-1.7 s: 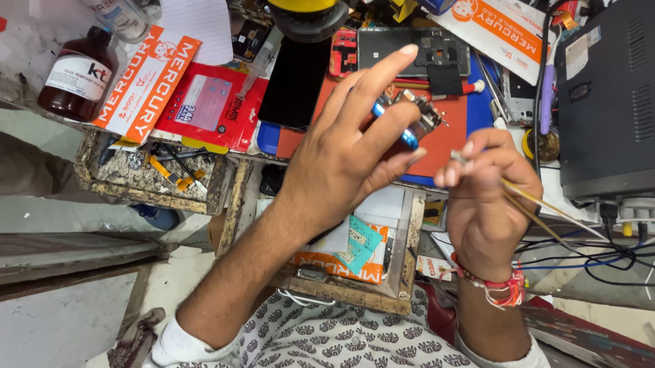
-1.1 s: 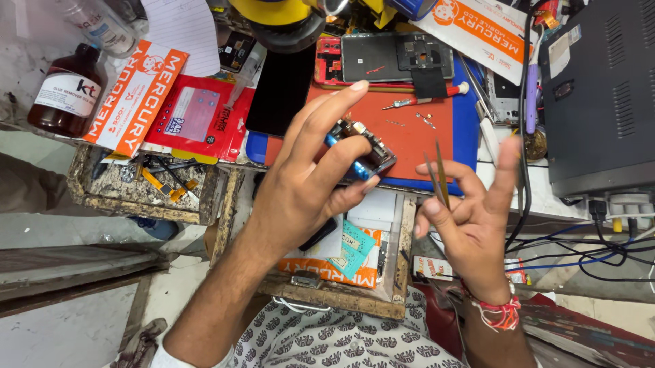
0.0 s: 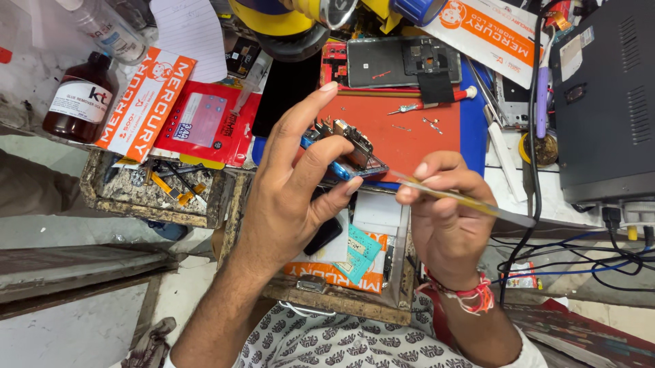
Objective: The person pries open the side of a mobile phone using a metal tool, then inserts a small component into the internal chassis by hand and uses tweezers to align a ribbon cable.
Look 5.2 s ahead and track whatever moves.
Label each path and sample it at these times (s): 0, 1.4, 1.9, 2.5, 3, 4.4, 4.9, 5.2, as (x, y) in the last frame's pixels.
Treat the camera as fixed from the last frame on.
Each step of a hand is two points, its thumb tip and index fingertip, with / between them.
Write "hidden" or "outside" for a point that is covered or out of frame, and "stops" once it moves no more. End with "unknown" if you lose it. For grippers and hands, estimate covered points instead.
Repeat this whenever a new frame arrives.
blue opened smartphone: (348, 151) (338, 146) (349, 137) (368, 135) (378, 140) (387, 152) stops
metal tweezers: (466, 201) (439, 216) (437, 216) (455, 216) (470, 215) (470, 216) (476, 214) (483, 211)
left hand: (367, 182)/(349, 141) (362, 179)/(341, 143) (373, 173)/(351, 135) (382, 171)/(368, 133) (394, 170)/(380, 131) (370, 157)/(397, 111) (377, 158)/(397, 122) (371, 153)/(403, 119)
right hand: (450, 206)/(430, 187) (398, 180)/(403, 192) (402, 183)/(407, 188) (418, 179)/(425, 186) (426, 178)/(443, 184) (426, 179)/(449, 183) (431, 177)/(453, 183) (438, 175)/(457, 179)

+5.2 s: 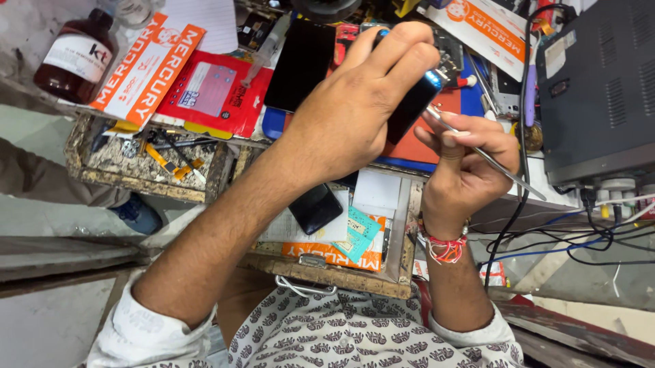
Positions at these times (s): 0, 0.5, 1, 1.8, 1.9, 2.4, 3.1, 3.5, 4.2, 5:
blue opened smartphone: (411, 97) (424, 91) (437, 81) (437, 84) (435, 86) (419, 95) (412, 101) stops
left hand: (390, 101)/(427, 61) (383, 101)/(445, 51) (391, 102)/(450, 58) (391, 102)/(450, 57) (393, 101)/(453, 54) (392, 98)/(430, 60) (398, 104)/(426, 60) (400, 100)/(425, 63) (403, 105)/(428, 56) (395, 102)/(427, 55)
right hand: (449, 126)/(465, 132) (458, 127)/(468, 130) (457, 128)/(464, 129) (460, 123)/(464, 127) (462, 124)/(463, 128) (451, 123)/(465, 128) stops

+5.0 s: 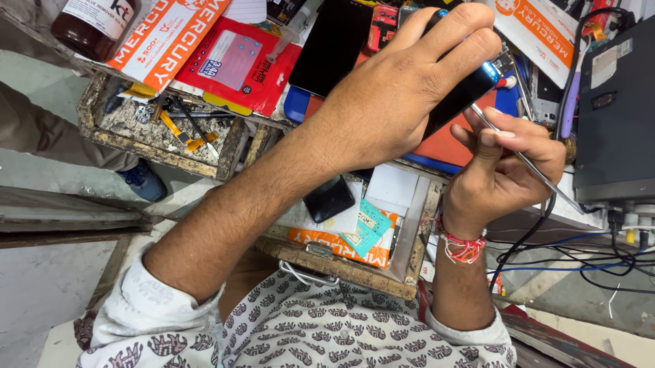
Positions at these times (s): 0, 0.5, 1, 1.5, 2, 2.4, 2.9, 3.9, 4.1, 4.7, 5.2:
blue opened smartphone: (462, 92) (462, 93) (462, 93) (463, 94) (464, 92) (463, 91) (473, 88) (480, 88) (479, 90) stops
metal tweezers: (526, 160) (526, 161) (527, 162) (532, 167) (530, 167) (532, 166) (529, 166) (540, 159) (538, 160) (540, 161) (549, 160)
left hand: (442, 93)/(491, 43) (437, 91)/(488, 46) (441, 94)/(494, 46) (438, 94)/(489, 50) (440, 91)/(488, 51) (442, 88)/(489, 50) (434, 87)/(506, 47) (436, 87)/(515, 42) (435, 90)/(512, 42) (447, 86)/(511, 43) (440, 87)/(503, 45)
right hand: (492, 120)/(510, 130) (491, 121)/(510, 131) (492, 120)/(511, 131) (493, 127)/(513, 133) (493, 126)/(508, 132) (493, 127)/(510, 131) (495, 126)/(502, 131) (505, 120)/(509, 123) (503, 122)/(510, 124) (499, 121)/(508, 126) (507, 117)/(517, 127)

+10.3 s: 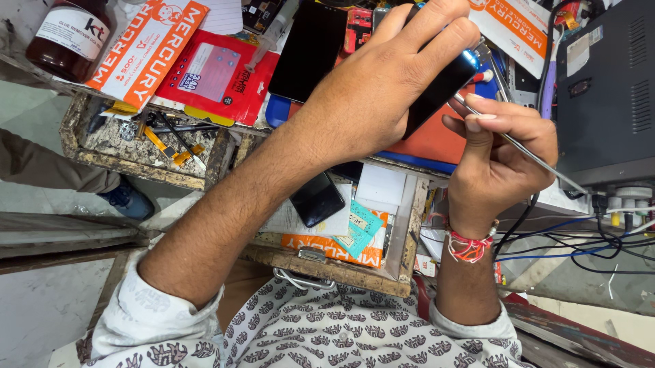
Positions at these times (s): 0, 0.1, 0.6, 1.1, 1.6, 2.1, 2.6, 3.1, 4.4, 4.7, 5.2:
blue opened smartphone: (440, 84) (440, 83) (439, 86) (439, 86) (440, 85) (424, 96) (421, 98) (435, 119) (437, 236) (436, 252) (434, 267)
metal tweezers: (522, 148) (522, 148) (520, 149) (520, 149) (571, 168) (485, 118) (507, 125) stops
white charging cable: hidden hidden hidden hidden hidden hidden hidden (450, 330) (465, 283) (443, 309) (481, 275)
left hand: (413, 89)/(463, 38) (414, 89)/(465, 38) (419, 89)/(467, 39) (423, 89)/(472, 36) (407, 102)/(461, 45) (438, 126)/(424, 74) (447, 116)/(427, 71) (441, 143)/(452, 86) (452, 218)/(461, 164) (447, 238)/(475, 188) (443, 259)/(485, 215)
right hand: (475, 105)/(492, 113) (475, 106)/(492, 113) (475, 106)/(492, 114) (475, 107)/(492, 114) (523, 140)/(556, 138) (473, 135)/(500, 113) (411, 268)/(418, 258) (455, 366)/(458, 355) (497, 350)/(488, 301) (519, 292)/(475, 281) (494, 265)/(495, 237)

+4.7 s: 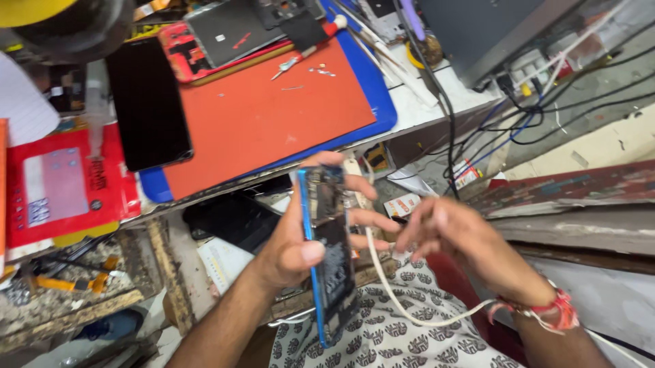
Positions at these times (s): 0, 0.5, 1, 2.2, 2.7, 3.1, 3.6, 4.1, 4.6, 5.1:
blue opened smartphone: (329, 250) (329, 271) (191, 215) (160, 210) (207, 192) (232, 156) (215, 177) (220, 170) (240, 175) (257, 176)
white charging cable: (383, 276) (411, 207) (409, 153) (285, 227) (308, 230) hidden hidden hidden hidden (318, 238)
left hand: (318, 244)/(339, 153) (319, 275)/(360, 176) (128, 211)/(149, 125) (114, 213)/(88, 152) (208, 186)/(122, 144) (249, 188)/(154, 116) (261, 185)/(159, 135) (276, 183)/(166, 129) (294, 185)/(189, 134) (305, 192)/(211, 137)
right hand: (433, 221)/(399, 228) (413, 195)/(405, 163) (406, 214)/(408, 215) (294, 228)/(279, 212) (277, 222)/(270, 198) (305, 194)/(304, 179) (282, 221)/(282, 201) (299, 220)/(298, 182) (305, 209)/(306, 170) (310, 162)/(297, 132)

